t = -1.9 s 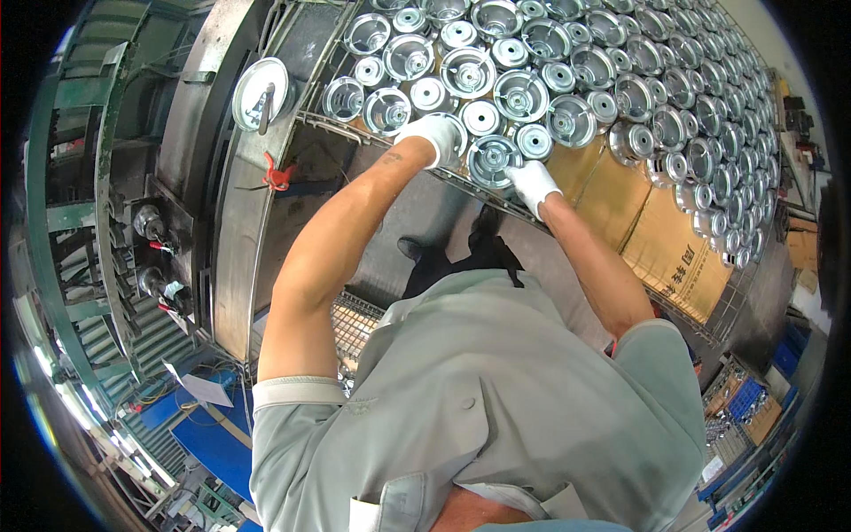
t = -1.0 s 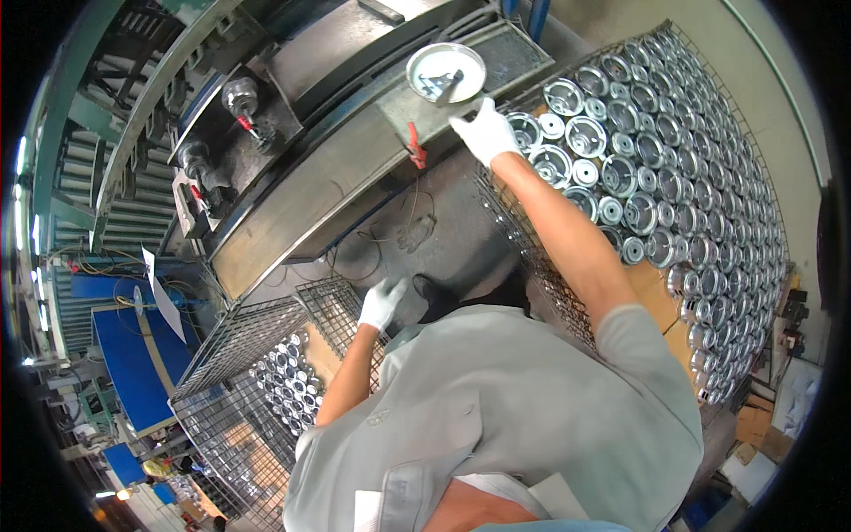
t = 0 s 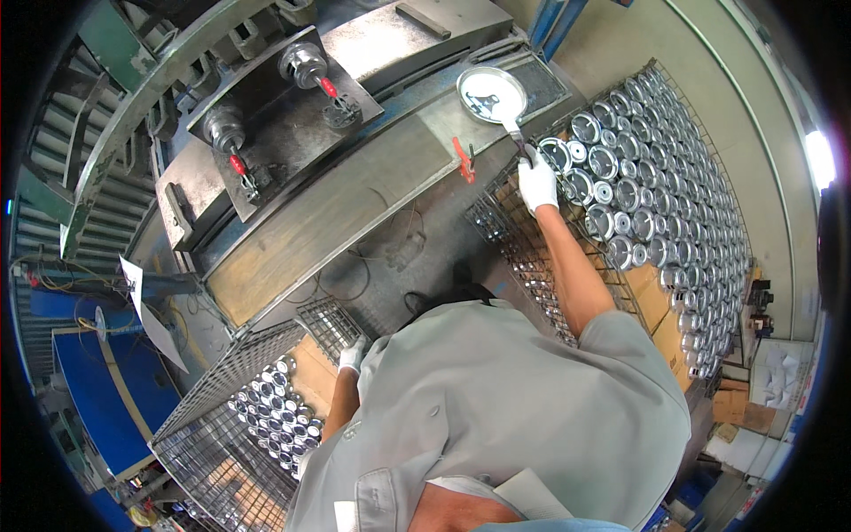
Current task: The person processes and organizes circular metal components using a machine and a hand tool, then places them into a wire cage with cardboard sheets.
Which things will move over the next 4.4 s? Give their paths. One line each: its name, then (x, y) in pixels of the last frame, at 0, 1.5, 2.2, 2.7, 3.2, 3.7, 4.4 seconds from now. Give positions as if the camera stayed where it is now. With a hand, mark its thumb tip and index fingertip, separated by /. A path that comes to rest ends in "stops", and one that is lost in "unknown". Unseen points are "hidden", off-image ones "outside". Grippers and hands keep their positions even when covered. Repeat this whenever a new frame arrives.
brush with dark handle: (516, 137) (520, 137) (188, 117) (309, 30) (444, 30) (501, 99) hidden
left hand: (364, 335)/(361, 335) (362, 353)/(358, 353) unknown
right hand: (522, 160)/(529, 146) (547, 152)/(534, 158) (200, 122)/(203, 115) (312, 33)/(311, 33) (472, 41)/(467, 39) (512, 111)/(516, 121) (427, 447)/(416, 448)

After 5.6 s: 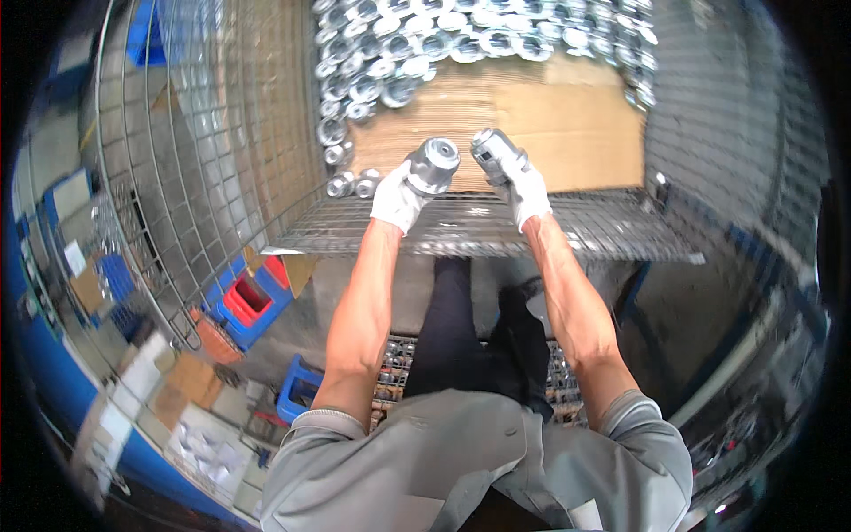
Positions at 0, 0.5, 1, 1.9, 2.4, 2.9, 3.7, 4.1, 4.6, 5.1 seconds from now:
red air blow gun: (631, 446) (631, 446) (631, 446) (631, 446) (628, 450) (661, 473) (739, 450) (754, 438) (749, 438) (693, 472)
round metal housing: (432, 165) (696, 409) (724, 386) (760, 364) stops
round metal housing: (496, 156) (718, 380) (728, 379) (743, 382) stops
left hand: (408, 162)/(419, 156) (689, 406)/(692, 380) (727, 380)/(725, 364) (740, 337)/(759, 336) (688, 402)/(698, 391) (625, 453)/(633, 444) (664, 365)/(666, 351) (718, 387)/(721, 375) (735, 404)/(735, 396) (760, 368)/(761, 356)
right hand: (504, 156)/(500, 148) (702, 391)/(711, 370) (721, 377)/(723, 374) (695, 400)/(692, 399) (625, 437)/(621, 438) (659, 456)/(658, 449) (742, 437)/(738, 425) (753, 423)/(744, 415) (748, 423)/(739, 414) (690, 453)/(686, 449)

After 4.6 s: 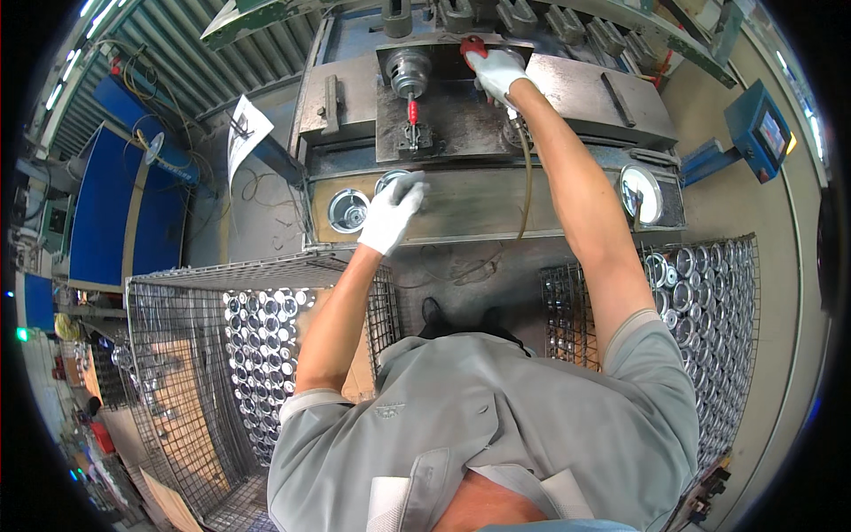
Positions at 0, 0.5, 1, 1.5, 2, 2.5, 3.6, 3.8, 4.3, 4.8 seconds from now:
red air blow gun: (473, 49) (568, 146) (602, 235) (599, 226) stops
round metal housing: (408, 72) (408, 72) (408, 72) (408, 72) (406, 76) (369, 90) (497, 183) stops
round metal housing: (508, 70) (508, 70) (508, 70) (508, 70) (508, 70) (470, 89) (544, 184) stops
round metal housing: (350, 210) (350, 210) (350, 210) (350, 210) (350, 210) (350, 210) (341, 214) (333, 187) (377, 88) (409, 78)
red-handled toggle clamp: (412, 112) (412, 112) (412, 112) (412, 112) (412, 112) (412, 112) (412, 112) (412, 112) (412, 112) (417, 182)
red-handled toggle clamp: (582, 114) (582, 114) (582, 114) (519, 106) (540, 164) stops
left hand: (420, 189)/(423, 180) (361, 191)/(359, 183) (390, 96)/(388, 86) (394, 77)/(413, 95) (424, 67)/(411, 78) (382, 94)/(353, 98) (364, 221)/(341, 217) (349, 198)/(336, 194) (380, 72)/(381, 78) (410, 70)/(417, 75)
right hand: (471, 55)/(480, 73) (554, 156)/(561, 153) (589, 238)/(598, 240) (522, 87)/(517, 90) (522, 66)/(537, 73) (463, 90)/(485, 76) (565, 212)/(576, 190) (542, 214)/(547, 191) (417, 126)/(433, 102) (413, 194)/(425, 177)

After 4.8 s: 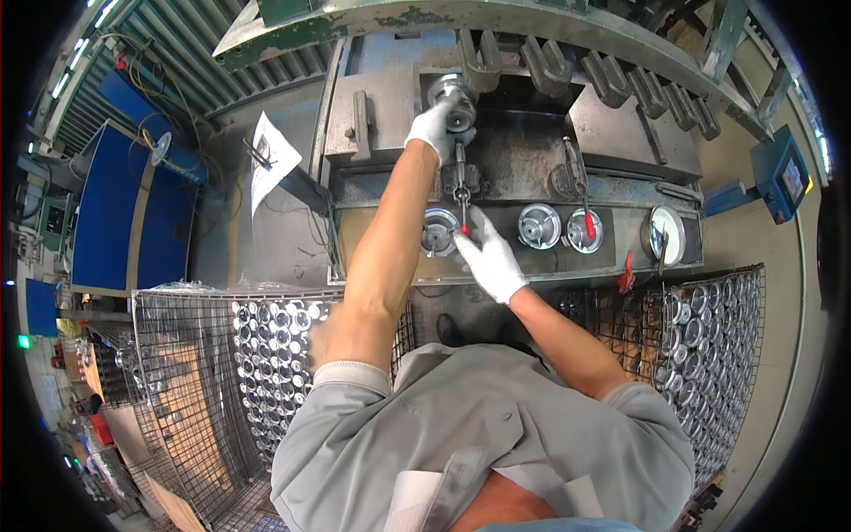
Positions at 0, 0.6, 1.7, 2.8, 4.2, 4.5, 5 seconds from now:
red air blow gun: (626, 273) (626, 273) (626, 273) (626, 273) (624, 271) (626, 297) (586, 293)
round metal housing: (437, 231) (437, 231) (548, 106) (553, 116) hidden hidden (543, 106)
red-handled toggle clamp: (464, 230) (460, 161) (464, 155) stops
red-handled toggle clamp: (589, 225) (589, 225) (587, 228) (587, 221) (568, 150) stops
left hand: (452, 92)/(459, 98) (449, 91)/(460, 103) (540, 98)/(550, 103) (556, 111)/(551, 119) (551, 238)/(559, 211) (551, 241)/(553, 224) (554, 236)/(550, 224)
right hand: (455, 236)/(464, 214) (454, 144)/(457, 141) (588, 212)/(601, 194) (572, 224)/(579, 204) (610, 273)/(614, 271) (612, 290)/(625, 278) (567, 300)/(578, 290)

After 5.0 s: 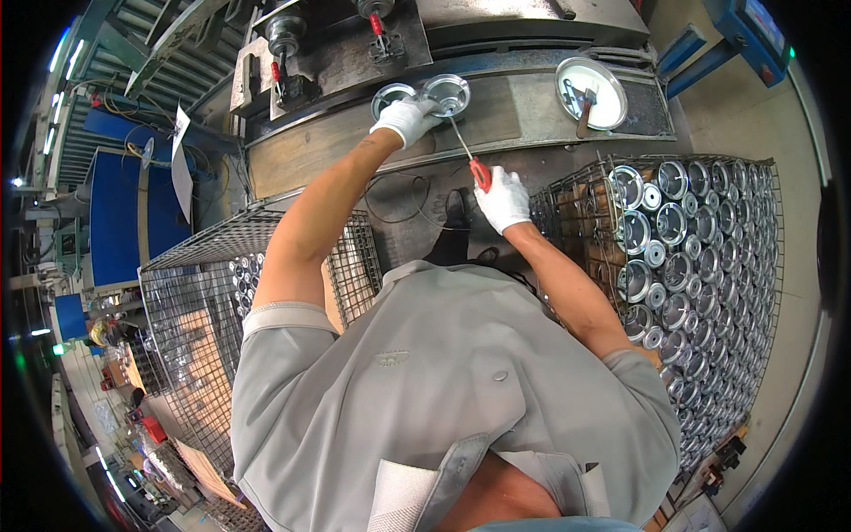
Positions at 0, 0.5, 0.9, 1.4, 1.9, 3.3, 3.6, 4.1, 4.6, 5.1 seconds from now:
red air blow gun: (480, 173) (476, 173) (454, 181) (430, 177) (434, 180) (539, 135) (542, 142) (523, 143) stops
round metal housing: (394, 102) (394, 102) (397, 98) (398, 108) (400, 106) (404, 106) (405, 103) (393, 107) (586, 308) (649, 371)
round metal housing: (445, 96) (444, 96) (448, 97) (448, 97) (448, 97) (448, 97) (448, 97) (447, 97) (643, 351) (655, 411)
left hand: (438, 121)/(437, 111) (435, 122)/(436, 113) (428, 118)/(436, 110) (429, 118)/(436, 107) (431, 100)/(422, 108) (451, 109)/(440, 108) (440, 119)/(435, 95) (385, 111)/(388, 107) (570, 276)/(578, 266) (638, 348)/(631, 343)
right hand: (478, 190)/(492, 178) (474, 190)/(489, 180) (455, 193)/(468, 182) (435, 191)/(448, 180) (443, 186)/(460, 180) (521, 138)/(539, 134) (533, 144)/(569, 152) (441, 96)/(451, 98) (622, 326)/(617, 315) (638, 405)/(633, 400)

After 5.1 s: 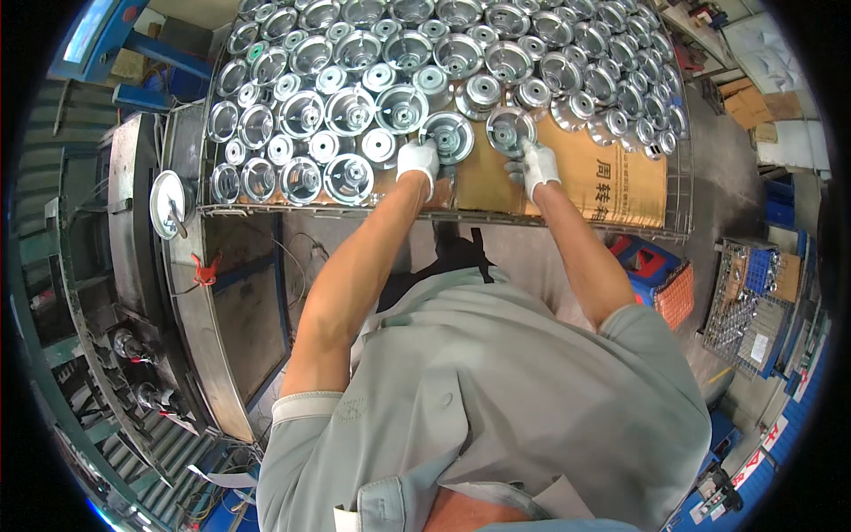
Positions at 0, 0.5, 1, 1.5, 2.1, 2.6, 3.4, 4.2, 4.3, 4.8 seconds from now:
brush with dark handle: (177, 221) (177, 221) (177, 221) (177, 221) (189, 194) (195, 203) (165, 227) (115, 339) (113, 317) (113, 229)
round metal housing: (447, 137) (452, 122) (452, 119) hidden hidden hidden hidden hidden hidden hidden
left hand: (431, 140)/(431, 143) (439, 126)/(436, 122) (440, 119)/(438, 128) (341, 276)/(341, 268) (369, 399)/(380, 398) (341, 392)/(351, 385) (356, 388)/(366, 381) (425, 399)/(434, 390) (421, 394)/(430, 386) (405, 370)/(410, 364)
right hand: (524, 138)/(516, 143) (520, 135)/(511, 138) (521, 123)/(510, 135) (361, 163)/(359, 141) (191, 201)/(201, 181) (201, 202)/(202, 186) (167, 207)/(175, 204) (118, 353)/(116, 347) (117, 329)/(116, 324) (123, 227)/(122, 217)

